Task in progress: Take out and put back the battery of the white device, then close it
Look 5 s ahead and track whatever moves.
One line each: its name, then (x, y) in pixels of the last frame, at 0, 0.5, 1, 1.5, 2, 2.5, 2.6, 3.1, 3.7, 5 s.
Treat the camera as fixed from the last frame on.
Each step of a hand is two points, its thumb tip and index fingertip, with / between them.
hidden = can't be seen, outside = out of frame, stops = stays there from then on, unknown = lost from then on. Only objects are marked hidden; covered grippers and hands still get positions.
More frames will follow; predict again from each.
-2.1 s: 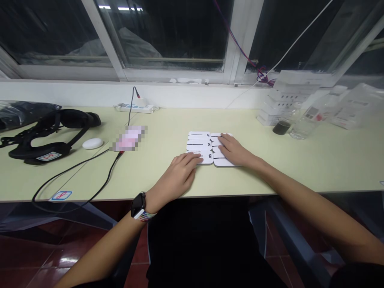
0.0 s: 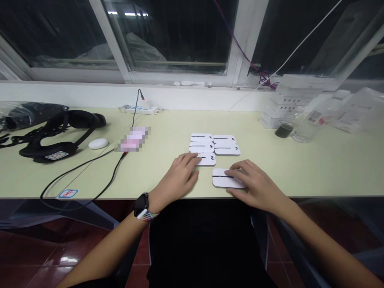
white device with black stripe: (229, 178) (217, 182) (213, 184) (213, 185) (212, 185) (212, 185) (212, 184) (212, 184) (212, 188) (212, 183)
white back cover with blue sticker: hidden (216, 181) (212, 183) (211, 184) (211, 184) (211, 183) (211, 183) (211, 182) (214, 178) (265, 167)
left hand: (197, 170)/(204, 160) (208, 195)/(218, 166) (205, 193)/(217, 170) (206, 193)/(218, 166) (206, 193)/(219, 165) (206, 194)/(218, 163) (207, 194)/(218, 162) (206, 194)/(219, 161) (206, 195)/(215, 160) (204, 189)/(202, 148)
right hand: (229, 187)/(225, 176) (218, 171)/(218, 175) (235, 192)/(221, 187) (229, 189)/(226, 193) (227, 190)/(226, 193) (227, 189)/(226, 193) (227, 190)/(225, 193) (227, 192)/(221, 193) (226, 184)/(224, 181) (207, 180)/(207, 183)

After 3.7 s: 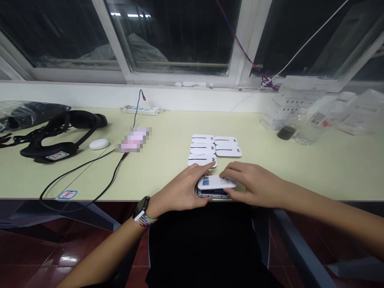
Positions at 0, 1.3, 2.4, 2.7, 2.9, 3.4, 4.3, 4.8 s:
white device with black stripe: (214, 190) (213, 186) (216, 182) stops
white back cover with blue sticker: (217, 182) (270, 172) stops
black rectangular battery: (214, 191) (211, 185) (216, 177) (233, 174) (240, 176) (243, 179) (242, 178) (233, 174)
left hand: (208, 198)/(217, 162) (205, 191)/(204, 149) (207, 191)/(203, 150) (206, 191)/(205, 151) (206, 191)/(207, 152) (207, 190)/(208, 154) stops
right hand: (228, 187)/(225, 184) (209, 182)/(208, 186) (209, 182)/(206, 175) (237, 179)/(235, 166) (249, 181)/(249, 170) (252, 184)/(251, 171) (251, 183)/(248, 168) (239, 177)/(227, 158)

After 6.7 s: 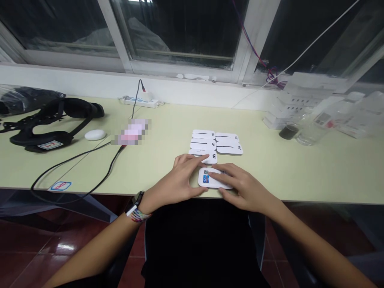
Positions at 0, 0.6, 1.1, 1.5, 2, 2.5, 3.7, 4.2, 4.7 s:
white device with black stripe: (215, 179) (216, 178) (216, 178) (217, 178) (218, 178) (219, 176) (222, 178) (227, 177) (233, 160)
white back cover with blue sticker: (215, 178) (217, 178) (217, 177) (219, 176) (219, 178) (221, 175) (225, 175) hidden hidden
left hand: (206, 188)/(210, 155) (207, 187)/(212, 171) (208, 186)/(212, 172) (209, 186)/(212, 172) (209, 187)/(214, 173) (206, 183)/(214, 171) (206, 182)/(215, 173) (204, 179)/(214, 174) (198, 174)/(209, 165)
right hand: (222, 189)/(208, 175) (222, 187)/(208, 173) (221, 191)/(210, 170) (224, 190)/(217, 165) (226, 190)/(219, 167) (227, 185)/(219, 169) (230, 183)/(221, 176) (235, 174)/(230, 169) (233, 167)/(228, 155)

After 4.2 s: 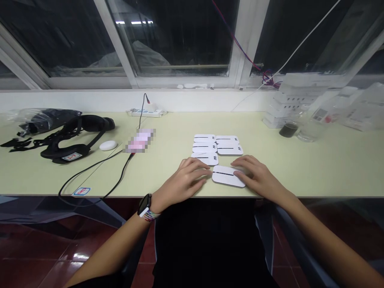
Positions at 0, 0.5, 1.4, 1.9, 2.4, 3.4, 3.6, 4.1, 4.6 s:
white device with black stripe: (229, 176) (232, 159) (227, 134) (227, 134) (226, 134) (226, 138) stops
white device with black stripe: (230, 150) (230, 150) (230, 150) (229, 150) (229, 150) (230, 158) stops
white device with black stripe: (227, 140) (227, 140) (227, 140) (227, 141) (227, 141) (228, 147) stops
left hand: (207, 179)/(216, 174) (201, 175)/(211, 166) (202, 175)/(210, 173) stops
right hand: (236, 173)/(230, 168) (233, 166)/(228, 155) (227, 134)/(222, 132) (225, 135)/(222, 131) (224, 136)/(220, 131) (223, 142)/(221, 136) stops

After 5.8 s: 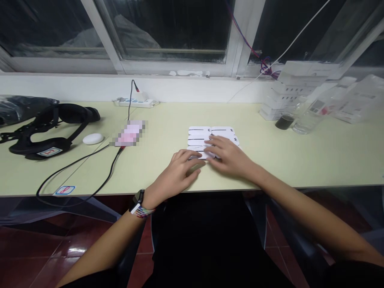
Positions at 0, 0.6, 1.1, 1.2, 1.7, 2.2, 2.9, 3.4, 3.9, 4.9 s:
white device with black stripe: (201, 154) (202, 169) (201, 167) (201, 167) (201, 168) (202, 170) (201, 170) stops
white back cover with blue sticker: hidden hidden (201, 166) (201, 166) (200, 167) (201, 169) (200, 168) (201, 162) (229, 144) (229, 143)
left hand: (199, 169)/(207, 165) (203, 175)/(205, 167) (204, 176)/(205, 157) (204, 176)/(205, 159) (204, 176)/(207, 155) (200, 178)/(206, 155) (203, 178)/(206, 154) (203, 179)/(203, 151) (202, 177)/(200, 145) (190, 178)/(186, 143)
right hand: (209, 157)/(203, 152) (214, 176)/(204, 167) (214, 161)/(207, 160) (217, 168)/(207, 166) (218, 173)/(211, 174) (213, 172)/(210, 176) (212, 177)/(204, 167) (218, 161)/(219, 164) (240, 146)/(234, 138) (192, 171)/(192, 171)

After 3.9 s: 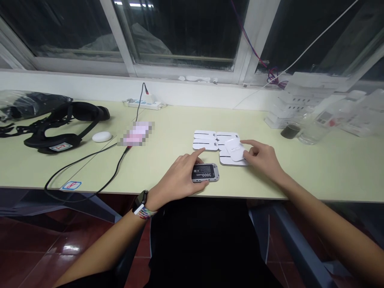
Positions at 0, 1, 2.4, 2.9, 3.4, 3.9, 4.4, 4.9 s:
black rectangular battery: (203, 171) (202, 171) (202, 168) (223, 168) (228, 171) (228, 171) (225, 170) (217, 166)
left hand: (205, 181)/(205, 149) (193, 181)/(192, 146) (192, 182)/(193, 150) (192, 182)/(194, 150) (193, 182)/(193, 145) stops
right hand: (245, 152)/(239, 144) (196, 174)/(196, 174) (193, 174)/(196, 167) (232, 172)/(228, 159) (237, 177)/(235, 163) (236, 178)/(234, 163) (234, 177)/(231, 163) (222, 170)/(219, 143)

